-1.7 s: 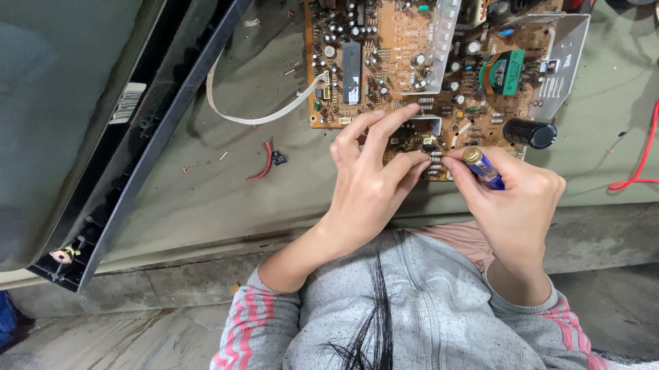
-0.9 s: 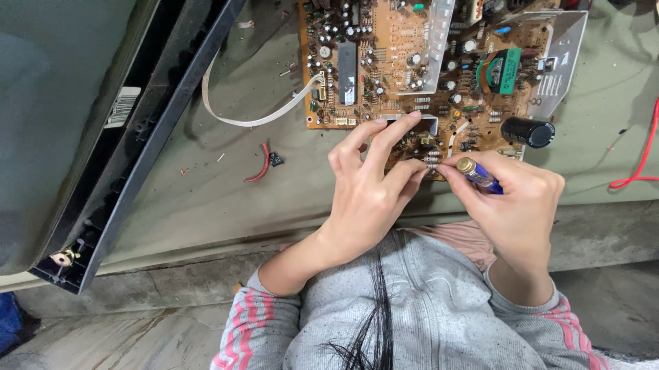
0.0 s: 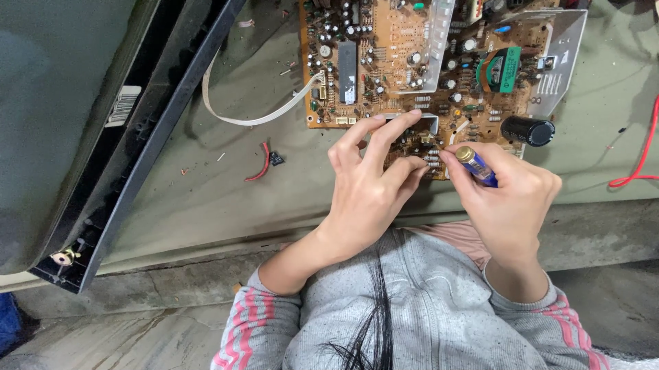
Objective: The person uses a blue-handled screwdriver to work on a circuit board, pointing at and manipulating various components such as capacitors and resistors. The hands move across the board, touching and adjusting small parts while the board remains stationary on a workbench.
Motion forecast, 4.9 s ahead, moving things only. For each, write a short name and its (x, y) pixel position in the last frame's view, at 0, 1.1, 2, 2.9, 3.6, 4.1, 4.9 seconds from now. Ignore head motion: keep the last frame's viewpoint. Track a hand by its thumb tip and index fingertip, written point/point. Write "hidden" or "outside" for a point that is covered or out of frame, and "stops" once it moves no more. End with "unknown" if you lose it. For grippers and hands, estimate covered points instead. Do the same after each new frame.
blue-handled screwdriver: (481, 171) (485, 171) (494, 176) (488, 175) (482, 179) (475, 179) (472, 188)
right hand: (449, 153)/(463, 147) (447, 157)/(460, 151) (452, 166)/(457, 157) (452, 166)/(461, 156) (448, 176)/(465, 166) (445, 173)/(466, 169) (447, 187)/(459, 174)

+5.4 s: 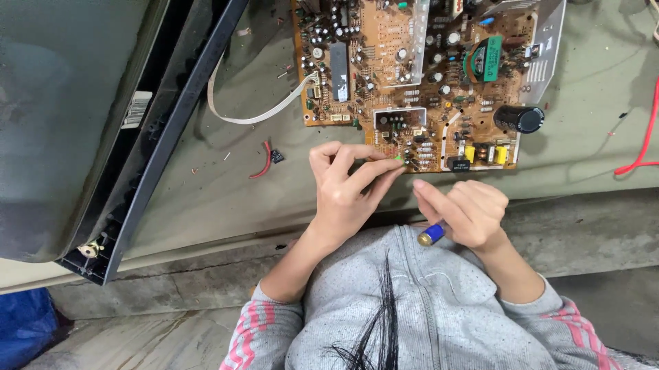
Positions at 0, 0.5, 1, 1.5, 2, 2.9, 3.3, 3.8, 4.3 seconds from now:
blue-handled screwdriver: (441, 227) (433, 215) stops
left hand: (401, 163)/(400, 165) (408, 161)/(405, 160) (406, 159)/(405, 158) (409, 138)/(413, 140) (410, 138)/(414, 140) (404, 139)/(413, 139) (403, 140)/(410, 140) (406, 147)/(409, 148) (399, 147)/(409, 152)

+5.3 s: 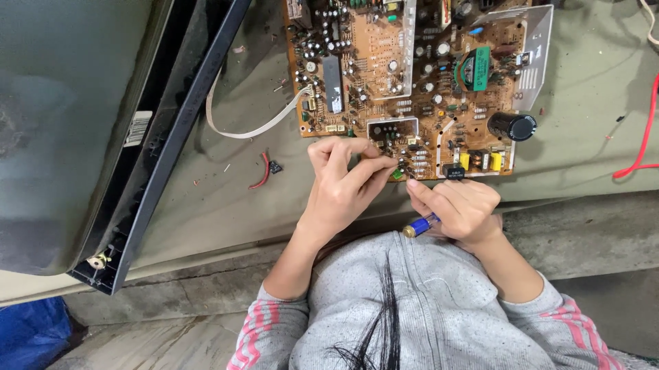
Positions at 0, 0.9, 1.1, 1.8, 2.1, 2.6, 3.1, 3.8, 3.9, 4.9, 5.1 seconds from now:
left hand: (393, 160)/(390, 164) (391, 169)/(389, 170) (393, 166)/(393, 168) (394, 168)/(397, 172) (388, 163)/(388, 168) (388, 165)/(385, 169) (381, 163)/(381, 166) (381, 164)/(378, 167) (381, 164)/(380, 168) (378, 156)/(376, 156) (383, 153)/(381, 156)

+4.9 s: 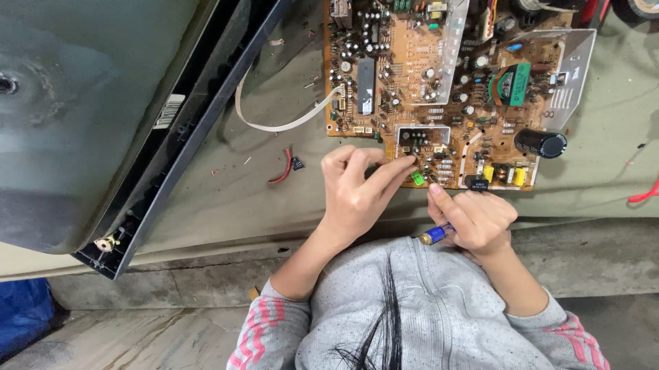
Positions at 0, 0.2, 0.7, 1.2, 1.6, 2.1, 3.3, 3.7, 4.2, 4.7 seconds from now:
blue-handled screwdriver: (445, 229) (445, 230) (446, 230) (445, 229) (446, 229) (447, 231) (459, 245) (644, 256) (631, 77) (631, 77)
left hand: (410, 159)/(410, 159) (415, 157)/(415, 160) (414, 152)/(418, 157) (411, 151)/(409, 155) (405, 155)/(403, 155) (419, 147)/(418, 148) (397, 152)/(398, 145) (394, 156)/(393, 147) (391, 158)/(393, 149) (394, 164)/(394, 153)
right hand: (435, 192)/(431, 183) (434, 193)/(430, 183) (434, 193)/(434, 184) (434, 193)/(433, 181) (434, 192)/(432, 183) (436, 193)/(434, 184) (445, 217)/(439, 193) outside outside (423, 171)/(439, 143)

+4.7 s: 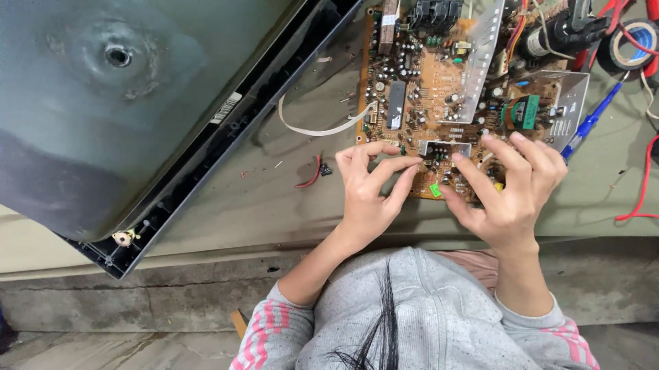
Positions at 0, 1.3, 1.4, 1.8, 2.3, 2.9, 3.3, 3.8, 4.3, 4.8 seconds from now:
left hand: (414, 171)/(417, 160) (420, 170)/(424, 151) (420, 168)/(425, 150) (421, 168)/(424, 147) (418, 168)/(425, 149) (414, 170)/(424, 149) (414, 170)/(425, 148) (417, 169)/(425, 148) (418, 170)/(424, 149) (421, 173)/(435, 155)
right hand: (437, 179)/(455, 155) (439, 169)/(445, 153) stops

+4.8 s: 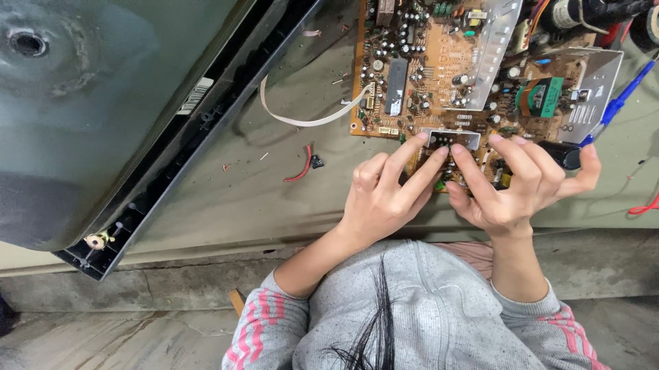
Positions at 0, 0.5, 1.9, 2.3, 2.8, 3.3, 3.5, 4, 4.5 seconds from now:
left hand: (425, 167)/(443, 149) (428, 166)/(449, 145) (430, 166)/(439, 143) (429, 167)/(440, 144) (425, 162)/(438, 139) (424, 165)/(437, 143) (417, 163)/(414, 138) stops
right hand: (439, 179)/(453, 142) (441, 173)/(453, 142) (439, 179)/(454, 143) (439, 180)/(454, 141) (429, 181)/(449, 133) (431, 178)/(458, 132) (434, 173)/(457, 138) (453, 146)/(452, 135) (450, 147)/(447, 132)

